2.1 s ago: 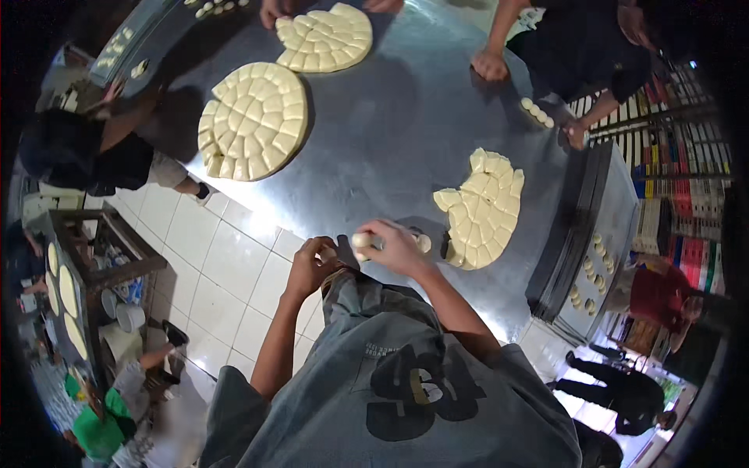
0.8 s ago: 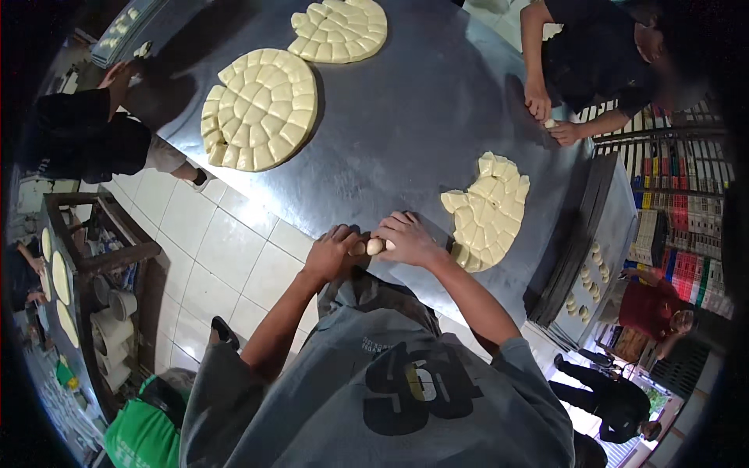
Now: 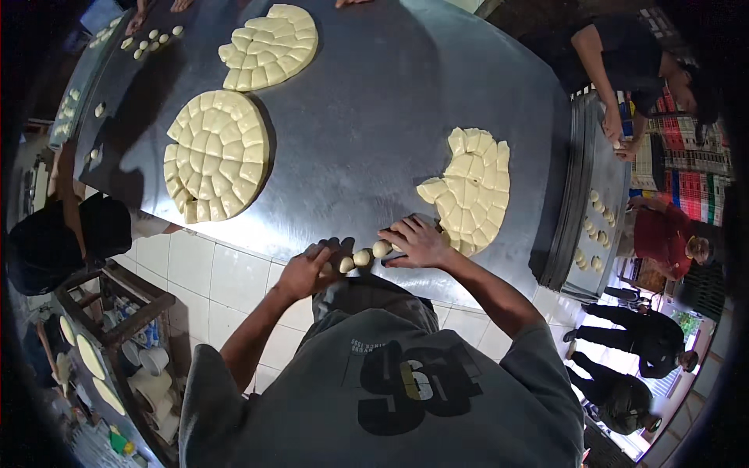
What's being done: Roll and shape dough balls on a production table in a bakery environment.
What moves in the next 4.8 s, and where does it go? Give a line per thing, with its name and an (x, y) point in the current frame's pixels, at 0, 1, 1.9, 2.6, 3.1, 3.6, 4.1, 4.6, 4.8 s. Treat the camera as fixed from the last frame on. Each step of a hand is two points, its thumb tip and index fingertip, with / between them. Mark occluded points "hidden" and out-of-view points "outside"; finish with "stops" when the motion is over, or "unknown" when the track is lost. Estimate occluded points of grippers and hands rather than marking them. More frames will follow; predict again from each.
row of dough balls: (372, 253) (605, 202) (595, 190) stops
short row of dough balls: (344, 266) hidden (593, 197) stops
left hand: (340, 284)/(339, 252) (312, 221)/(305, 215) (558, 170)/(554, 166) (328, 279)/(320, 279) (340, 208)/(337, 194) (366, 247)/(364, 237) (352, 282)/(351, 266) (329, 193)/(325, 173) (332, 197)/(329, 182)
right hand: (388, 262)/(380, 230) (609, 206)/(602, 197) (488, 263)/(483, 262) (444, 211)/(450, 199) (359, 196)/(362, 191) (353, 202)/(351, 189) (370, 274)/(383, 291) (392, 219)/(400, 208) (378, 234)/(386, 226)

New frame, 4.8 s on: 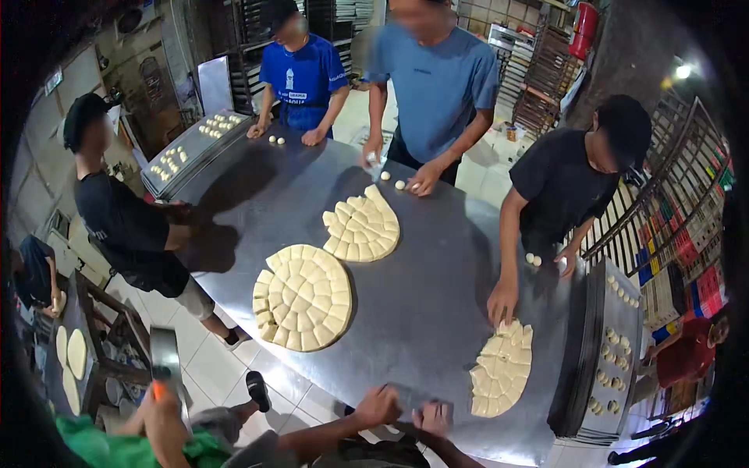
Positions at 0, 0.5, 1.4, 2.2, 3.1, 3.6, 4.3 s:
small dough ball: (364, 368) (367, 376) hidden (401, 371) (413, 367) stops
small dough ball: (452, 398) (459, 399) hidden (432, 380) (431, 373) stops
left hand: (385, 370)/(385, 357) (381, 369)/(380, 362) (391, 359)/(389, 354) (376, 370)/(381, 356) (414, 433)/(450, 425) (372, 403)/(369, 398) (366, 420)/(363, 417)
right hand: (420, 405)/(427, 399) (441, 391)/(446, 386) (427, 380)/(432, 376) (396, 384)/(411, 374) (398, 442)/(401, 441) (394, 403)/(395, 401) (427, 445)/(418, 447)

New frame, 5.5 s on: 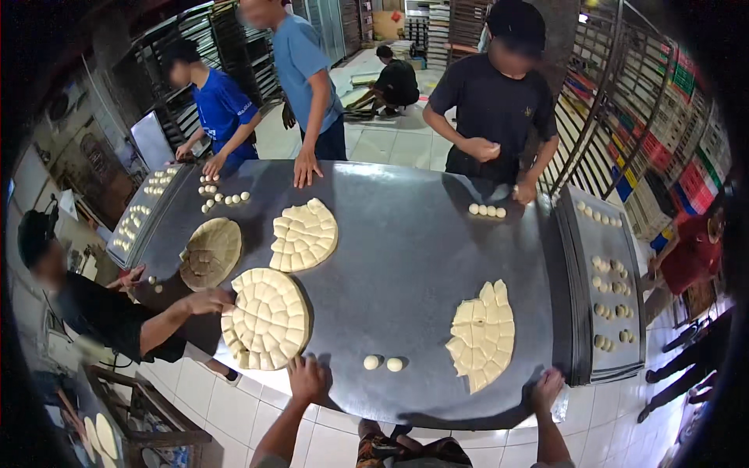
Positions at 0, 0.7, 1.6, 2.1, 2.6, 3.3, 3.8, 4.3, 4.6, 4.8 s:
small dough ball: (307, 374) (316, 383) (359, 366) (371, 352) (363, 355) stops
small dough ball: (548, 384) (539, 380) (411, 369) (412, 366) stops
small dough ball: hidden hidden hidden hidden hidden hidden (314, 396) (292, 378) (327, 399) (343, 395)
small dough ball: hidden hidden hidden hidden hidden hidden (502, 421) (543, 399) (529, 406) (524, 393)
left hand: (326, 367)/(323, 363) (336, 373)/(333, 369) (377, 378)/(377, 362) (372, 376)/(373, 358) (412, 447)/(432, 419) (395, 431)/(390, 418) (315, 392)/(313, 383) (303, 373)/(298, 370) (331, 397)/(328, 395) (342, 388)/(337, 387)
right hand: (537, 377)/(543, 374) (532, 365)/(536, 363) (401, 376)/(406, 356) (437, 393)/(461, 383) (423, 439)/(433, 430) (380, 415)/(388, 417) (472, 408)/(477, 400) (515, 387)/(523, 387) (517, 402)/(524, 400) (526, 385)/(533, 384)

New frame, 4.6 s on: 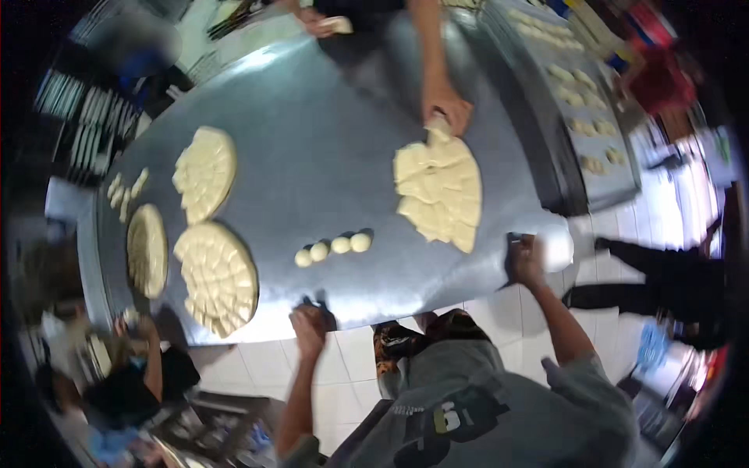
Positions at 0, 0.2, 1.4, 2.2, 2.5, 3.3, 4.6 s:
small dough ball: (309, 322) (319, 309) (291, 277) stops
small dough ball: (525, 254) (512, 238) (379, 247) stops
left hand: (318, 312)/(314, 311) (323, 296)/(319, 298) (308, 279)/(294, 264) (456, 280)/(473, 239) (447, 308)/(463, 255) (401, 276)/(377, 269) (318, 280)/(313, 279)
right hand: (511, 242)/(518, 238) (514, 220)/(521, 217) (462, 224)/(481, 219) (466, 289)/(469, 293) (437, 282)/(436, 277) (374, 252)/(398, 284) (506, 215)/(515, 211)

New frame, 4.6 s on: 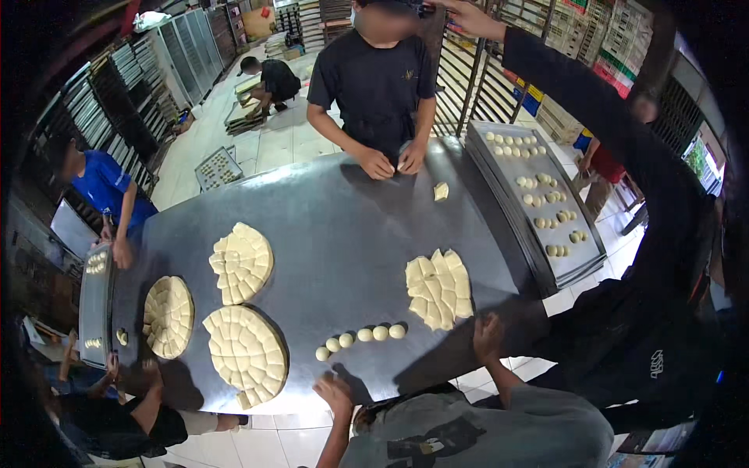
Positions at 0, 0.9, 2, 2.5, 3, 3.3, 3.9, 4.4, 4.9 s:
small dough ball: (331, 388) (300, 376) (367, 361) stops
small dough ball: (488, 332) (508, 304) (381, 356) stops
small dough ball: hidden hidden hidden hidden hidden hidden (366, 380) (343, 389) (304, 393)
small dough ball: hidden hidden hidden hidden hidden hidden (487, 312) (491, 324) (511, 285)
left hand: (319, 375)/(314, 374) (311, 369)/(305, 369) (367, 384)/(358, 366) (447, 324)/(448, 308) (472, 386)/(466, 358) (460, 379)/(440, 374) (367, 386)/(364, 384) (327, 378)/(321, 381) (316, 382)/(313, 384)
right hand: (493, 310)/(501, 305) (501, 308)/(506, 305) (425, 360)/(428, 346) (452, 318)/(458, 320) (466, 376)/(464, 371) (451, 359)/(447, 349) (473, 321)/(469, 323) (490, 306)/(494, 299) (496, 291)/(499, 283)

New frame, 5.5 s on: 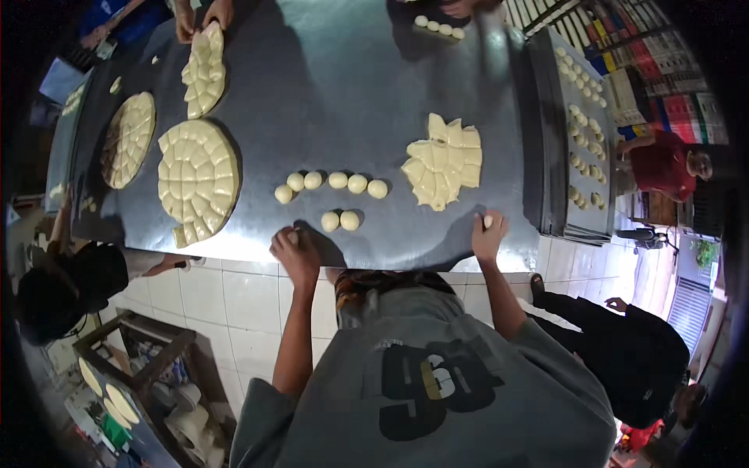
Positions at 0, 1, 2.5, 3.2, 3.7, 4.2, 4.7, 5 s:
small dough ball: (291, 238) (314, 235) stops
small dough ball: (488, 221) hidden (369, 226) stops
small dough ball: hidden hidden (432, 250) (355, 234) (377, 262) (354, 240) (360, 270) (292, 252)
small dough ball: hidden hidden (467, 252) (486, 228) (443, 248) (483, 225) (436, 232) (387, 238)
left hand: (299, 236)/(292, 230) (444, 190)/(446, 178) (433, 251)/(429, 249) (379, 238)/(373, 233) (389, 250)/(384, 246) (379, 236)/(376, 235) (370, 280)/(367, 263) (300, 272)/(295, 245)
right hand: (480, 216)/(489, 211) (451, 215)/(445, 219) (476, 242)/(465, 249) (467, 222)/(472, 219) (438, 229)/(441, 225) (468, 219)/(472, 215) (432, 242)/(437, 223) (383, 251)/(382, 225)

